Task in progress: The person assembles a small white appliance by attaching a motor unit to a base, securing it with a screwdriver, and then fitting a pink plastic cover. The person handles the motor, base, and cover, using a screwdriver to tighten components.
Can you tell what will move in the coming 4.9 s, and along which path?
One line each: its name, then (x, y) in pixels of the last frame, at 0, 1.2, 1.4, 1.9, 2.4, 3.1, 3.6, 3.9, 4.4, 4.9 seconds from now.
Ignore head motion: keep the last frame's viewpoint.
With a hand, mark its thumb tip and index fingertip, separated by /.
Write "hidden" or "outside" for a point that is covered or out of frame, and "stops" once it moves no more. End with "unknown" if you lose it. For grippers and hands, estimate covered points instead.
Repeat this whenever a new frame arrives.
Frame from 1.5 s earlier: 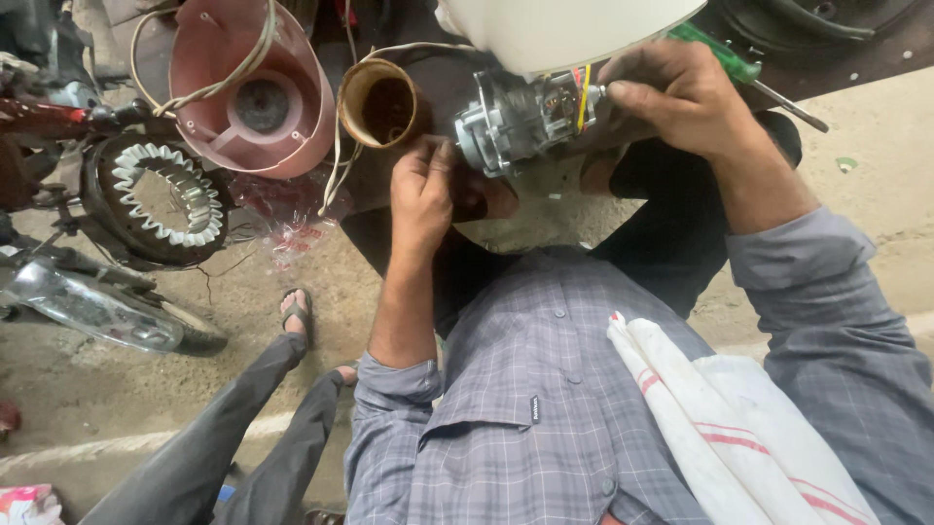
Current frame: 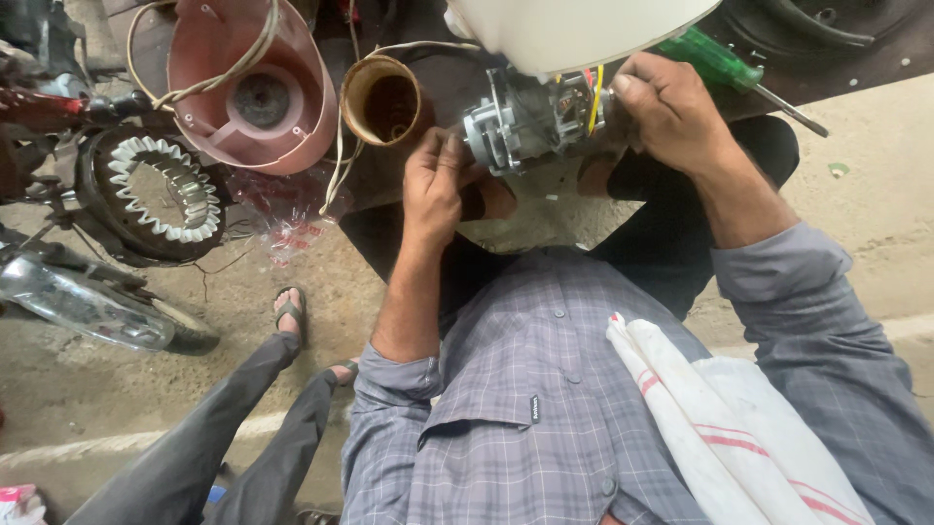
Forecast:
left hand: (454, 137)/(469, 149) (452, 137)/(466, 133) (452, 139)/(466, 134) (511, 180)/(447, 86) (518, 179)/(463, 85) (512, 178)/(476, 97) (514, 180)/(480, 99) stops
right hand: (623, 77)/(617, 99) (604, 132)/(590, 65) (604, 131)/(589, 70) (607, 133)/(589, 68) (612, 133)/(595, 66) (624, 134)/(611, 74) (633, 103)/(618, 84) (657, 103)/(653, 75) (633, 100)/(634, 93) (641, 87)/(635, 93)

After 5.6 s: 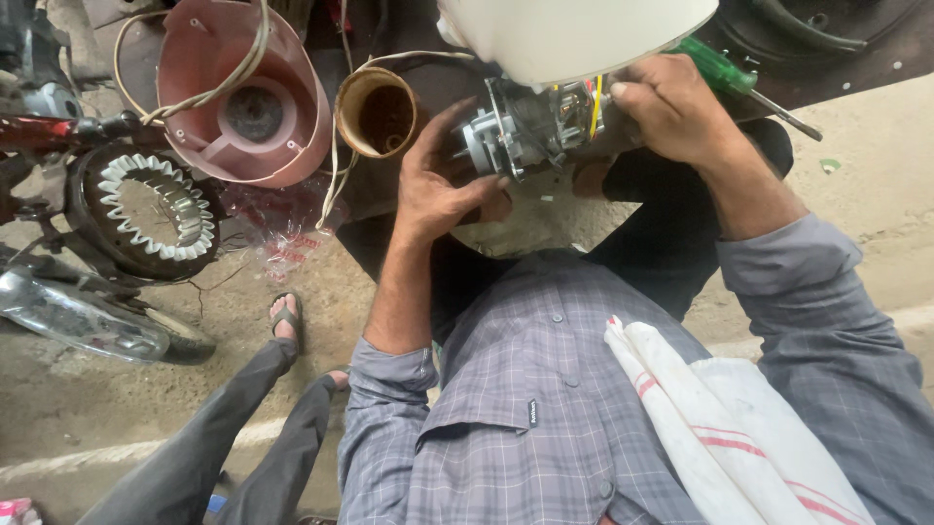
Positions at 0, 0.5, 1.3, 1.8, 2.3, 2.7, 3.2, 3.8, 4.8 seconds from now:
right hand: (623, 84)/(618, 96) (620, 93)/(608, 84) (614, 99)/(613, 88) (619, 103)/(613, 88) (619, 102)/(611, 85) (616, 97)/(612, 92) (620, 79)/(607, 94) (612, 105)/(596, 74) (610, 96)/(601, 79)

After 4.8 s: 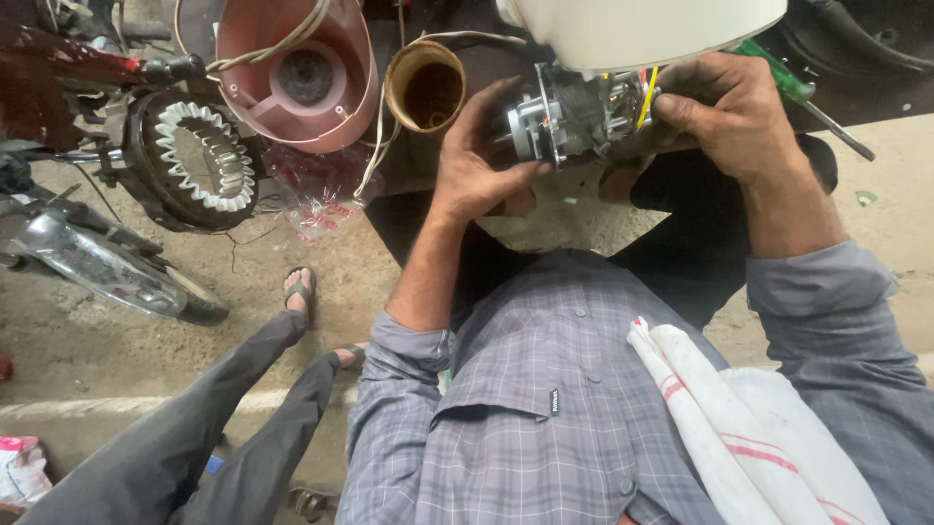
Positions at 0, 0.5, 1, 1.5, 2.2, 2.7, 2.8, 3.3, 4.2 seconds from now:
metal electric motor unit: (581, 114) (580, 114) (577, 110) (577, 110) (574, 123) (564, 120) (562, 117) (564, 123) (570, 125)
dark-handled pliers: (865, 44) (865, 44) (865, 44) (865, 44) (865, 44) (835, 47) (831, 49) (803, 99) (732, 96)
left hand: (545, 173)/(512, 80) (543, 171)/(518, 83) (541, 167)/(508, 77) (546, 170)/(501, 69) (535, 171)/(518, 86) (527, 162)/(515, 84) stops
right hand: (663, 101)/(656, 84) (665, 101)/(657, 92) (659, 88)/(639, 91) (663, 87)/(643, 89) (758, 90)/(766, 81) (841, 78)/(878, 63) (836, 89)/(879, 79) (810, 121)/(840, 94) (748, 124)/(785, 89)

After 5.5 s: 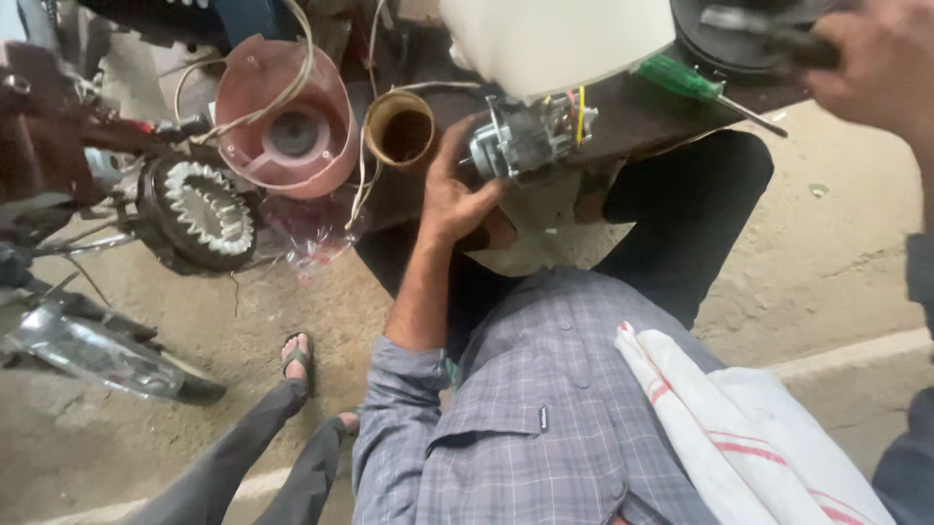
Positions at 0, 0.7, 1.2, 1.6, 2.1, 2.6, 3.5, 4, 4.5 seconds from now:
metal electric motor unit: (528, 136) (531, 132) (555, 133) (577, 136) (608, 131) (623, 133) stops
dark-handled pliers: (773, 29) (752, 44) stops
left hand: (505, 181)/(481, 115) (513, 179)/(482, 118) (555, 186)/(508, 138) (589, 199)/(533, 147) (611, 216)/(583, 171) (589, 179)/(552, 120) (605, 147)/(611, 116) (600, 149)/(607, 123) (587, 155)/(601, 128)
right hand: (786, 71)/(806, 47) (626, 139)/(653, 117) (555, 210)/(582, 162) (583, 190)/(608, 156) (629, 185)/(643, 137) (627, 178)/(645, 139) (615, 184)/(652, 134) (591, 189)/(669, 117) (597, 191)/(668, 120)

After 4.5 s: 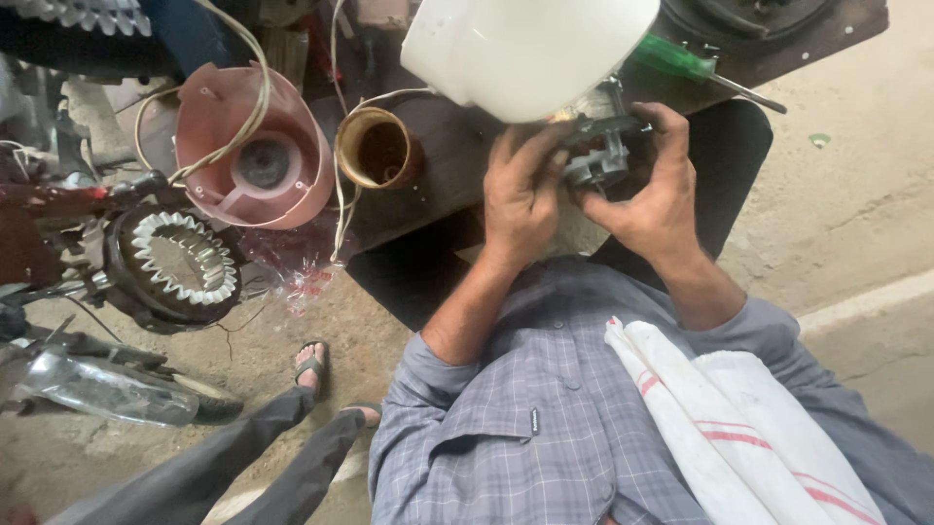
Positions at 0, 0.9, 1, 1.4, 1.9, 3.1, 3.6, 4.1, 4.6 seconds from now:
metal electric motor unit: (598, 131) (592, 137) (593, 134) (599, 103) (582, 104) (595, 121) (611, 107) (645, 69) (636, 42)
white plastic appliance housing: (528, 50) (528, 50) (528, 50) (528, 50) (528, 50) (528, 50) (528, 50) (528, 50) outside
left hand: (559, 156)/(568, 127) (550, 158)/(543, 127) (541, 164)/(537, 131) (550, 184)/(532, 119) (577, 167)/(519, 112) (574, 177)/(548, 143) (589, 168)/(560, 133) (538, 59)/(466, 20) outside
right hand: (575, 189)/(639, 109) (637, 139)/(644, 120) (644, 131)/(650, 116) (657, 80)/(654, 67) (640, 89)/(643, 72) (576, 189)/(651, 88) (602, 172)/(665, 68) (620, 135)/(697, 26) (614, 122)/outside

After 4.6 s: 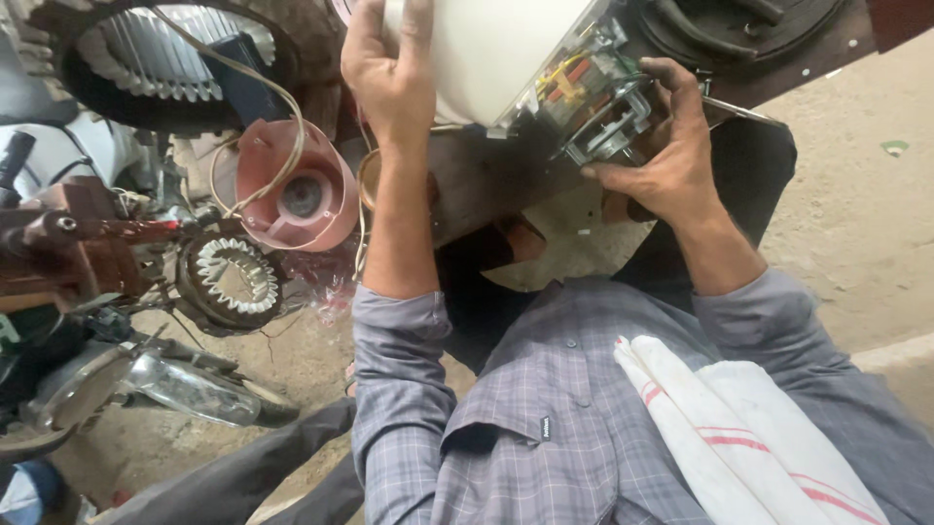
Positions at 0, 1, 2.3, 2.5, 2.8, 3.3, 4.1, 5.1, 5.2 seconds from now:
left hand: (419, 2)/outside (407, 7)/(414, 21) (412, 26)/(415, 45) (411, 23)/(415, 44) (413, 22)/(416, 41) (421, 22)/(423, 37) (433, 21)/(432, 32) (397, 30)/(410, 50) (397, 30)/(410, 50)
right hand: (583, 172)/(643, 68) (592, 170)/(632, 49) (595, 164)/(624, 49) (597, 165)/(621, 49) (597, 169)/(617, 5) (603, 174)/(619, 13) (607, 178)/(614, 29) (596, 154)/(610, 18) (597, 153)/(613, 15)

